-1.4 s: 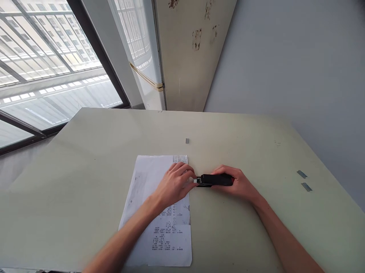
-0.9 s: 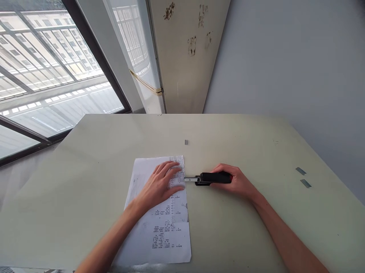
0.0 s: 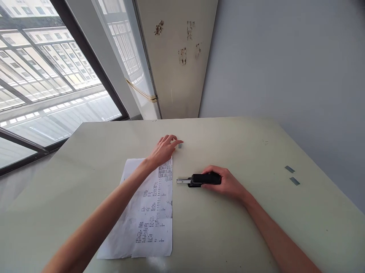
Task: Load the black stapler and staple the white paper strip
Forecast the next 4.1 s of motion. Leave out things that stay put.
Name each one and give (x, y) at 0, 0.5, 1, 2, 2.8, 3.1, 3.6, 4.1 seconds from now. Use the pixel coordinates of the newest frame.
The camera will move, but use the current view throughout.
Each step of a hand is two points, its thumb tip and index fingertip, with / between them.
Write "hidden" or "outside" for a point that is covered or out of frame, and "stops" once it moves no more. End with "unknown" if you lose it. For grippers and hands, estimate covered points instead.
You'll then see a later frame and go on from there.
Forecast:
short staple strip: (180, 146) (178, 147) (173, 150) (173, 156) (178, 179) (181, 180) stops
left hand: (175, 148)/(183, 144) (178, 148)/(178, 147) (174, 152)/(173, 149) (171, 156)/(173, 159) (181, 183)/(172, 186) (183, 184)/(173, 184) (185, 184)/(174, 183) (187, 183)/(175, 183)

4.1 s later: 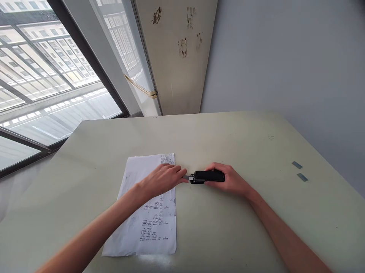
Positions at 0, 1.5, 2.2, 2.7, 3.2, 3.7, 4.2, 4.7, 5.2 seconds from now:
white printed paper: (146, 203) (146, 203) (146, 203) (146, 203) (146, 203) (160, 206) (174, 209) (171, 213) (175, 210)
left hand: (189, 181)/(177, 181) (183, 182)/(172, 180) (195, 181)/(186, 178) (200, 178)/(185, 173) (159, 155)/(156, 156) (169, 154)/(162, 162) (180, 153)/(175, 161) (186, 212)/(192, 193) (197, 216)/(203, 195)
right hand: (206, 183)/(206, 176) (206, 183)/(206, 176) (206, 183)/(205, 178) (207, 183)/(207, 177) (205, 184)/(205, 177) (206, 184)/(205, 177) (207, 178)/(204, 175) (210, 163)/(207, 166) (198, 161)/(196, 162)

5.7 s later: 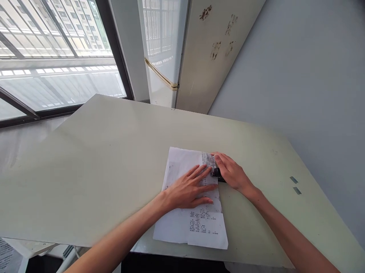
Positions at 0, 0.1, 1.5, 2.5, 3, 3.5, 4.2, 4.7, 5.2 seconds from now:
black stapler: (219, 174) (219, 174) (218, 174) (220, 174) (220, 174) (219, 174) (217, 175) (228, 174) (224, 180)
white printed paper: (192, 196) (192, 197) (192, 197) (192, 196) (192, 196) (192, 196) (190, 196) (190, 196) (181, 201)
left hand: (213, 204)/(219, 187) (213, 205)/(219, 185) (214, 207)/(218, 189) (214, 206)/(218, 188) (214, 206)/(219, 188) (214, 206)/(218, 188) (216, 206)/(218, 189) (213, 202)/(216, 186) (179, 193)/(185, 177)
right hand: (216, 156)/(208, 156) (216, 157)/(208, 157) (216, 156)/(211, 157) (218, 157)/(211, 157) (218, 157)/(211, 157) (218, 157)/(211, 157) (216, 160)/(212, 154) (211, 160)/(209, 151) (227, 188)/(222, 174)

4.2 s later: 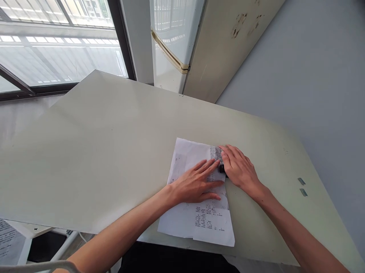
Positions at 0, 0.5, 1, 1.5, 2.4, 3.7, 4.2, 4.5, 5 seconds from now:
black stapler: (224, 169) (235, 169) (234, 176) (240, 172) (203, 136) (198, 152) stops
white printed paper: (197, 190) (197, 190) (186, 194) (187, 195) (249, 177) (267, 184) stops
left hand: (221, 201)/(223, 184) (218, 197)/(222, 180) (184, 185)/(191, 169) (234, 174)/(236, 163) (199, 139)/(193, 135) (185, 156)/(183, 147) (185, 155)/(182, 155) (183, 156)/(185, 151) (159, 119)/(168, 126)
right hand: (224, 153)/(219, 147) (218, 153)/(216, 144) (237, 185)/(233, 170) (192, 223)/(192, 197) (257, 199)/(258, 179) (217, 155)/(210, 147) (217, 149)/(207, 150) stops

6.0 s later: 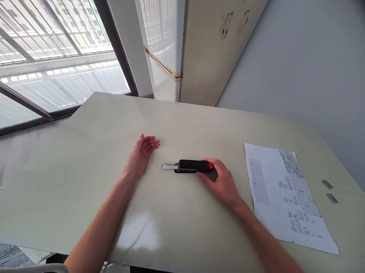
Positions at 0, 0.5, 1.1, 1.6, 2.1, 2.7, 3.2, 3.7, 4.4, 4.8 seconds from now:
black stapler: (194, 166) (192, 174) (199, 165) (202, 163) (182, 128) (183, 121) stops
short staple strip: hidden hidden hidden hidden (163, 159) (204, 168) (246, 178) (324, 193) (325, 197) (325, 197)
left hand: (144, 132)/(154, 139) (159, 142)/(168, 146) (170, 153)/(173, 146) (180, 163)/(183, 152) (155, 145)/(164, 144) (162, 150)/(171, 148) (159, 147)/(168, 143) (160, 145)/(165, 141) stops
right hand: (199, 171)/(201, 163) (198, 172)/(195, 175) (204, 170)/(207, 161) (205, 169)/(210, 160) (185, 132)/(186, 126) (165, 166)/(165, 162) (245, 181)/(243, 173) (326, 193)/(325, 192) (235, 218)/(228, 219) (234, 215)/(227, 216)

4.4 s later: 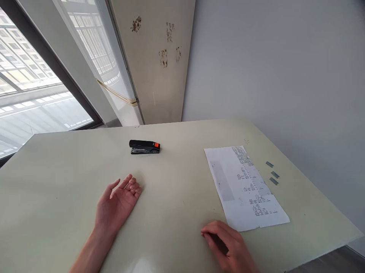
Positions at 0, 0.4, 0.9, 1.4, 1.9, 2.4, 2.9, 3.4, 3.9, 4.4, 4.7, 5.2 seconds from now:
white printed paper: (241, 186) (241, 186) (241, 186) (241, 186) (241, 186) (234, 189) (170, 218) (146, 235) (147, 233) (142, 239) stops
staple strip: (269, 164) (269, 164) (269, 164) (269, 164) (269, 164) (269, 164) (269, 164) (271, 164) (221, 161) (171, 157) stops
left hand: (122, 182)/(126, 176) (122, 182)/(126, 176) (122, 179)/(128, 175) (123, 180)/(127, 176) (123, 182)/(127, 176) (131, 181)/(135, 179) (158, 213)/(165, 190) (124, 218)/(128, 204) (137, 198)/(140, 182) (137, 202)/(140, 187) (137, 202)/(140, 187) (138, 200)/(136, 183)
right hand: (209, 235)/(203, 239) (207, 232)/(202, 236) (211, 232)/(205, 234) (212, 236)/(205, 235) (233, 231)/(227, 215) (232, 229)/(235, 206) (261, 201)/(273, 184) (259, 168)/(271, 160) (204, 160)/(200, 156) (180, 148)/(174, 146) (175, 156)/(173, 153) (197, 166)/(195, 163)

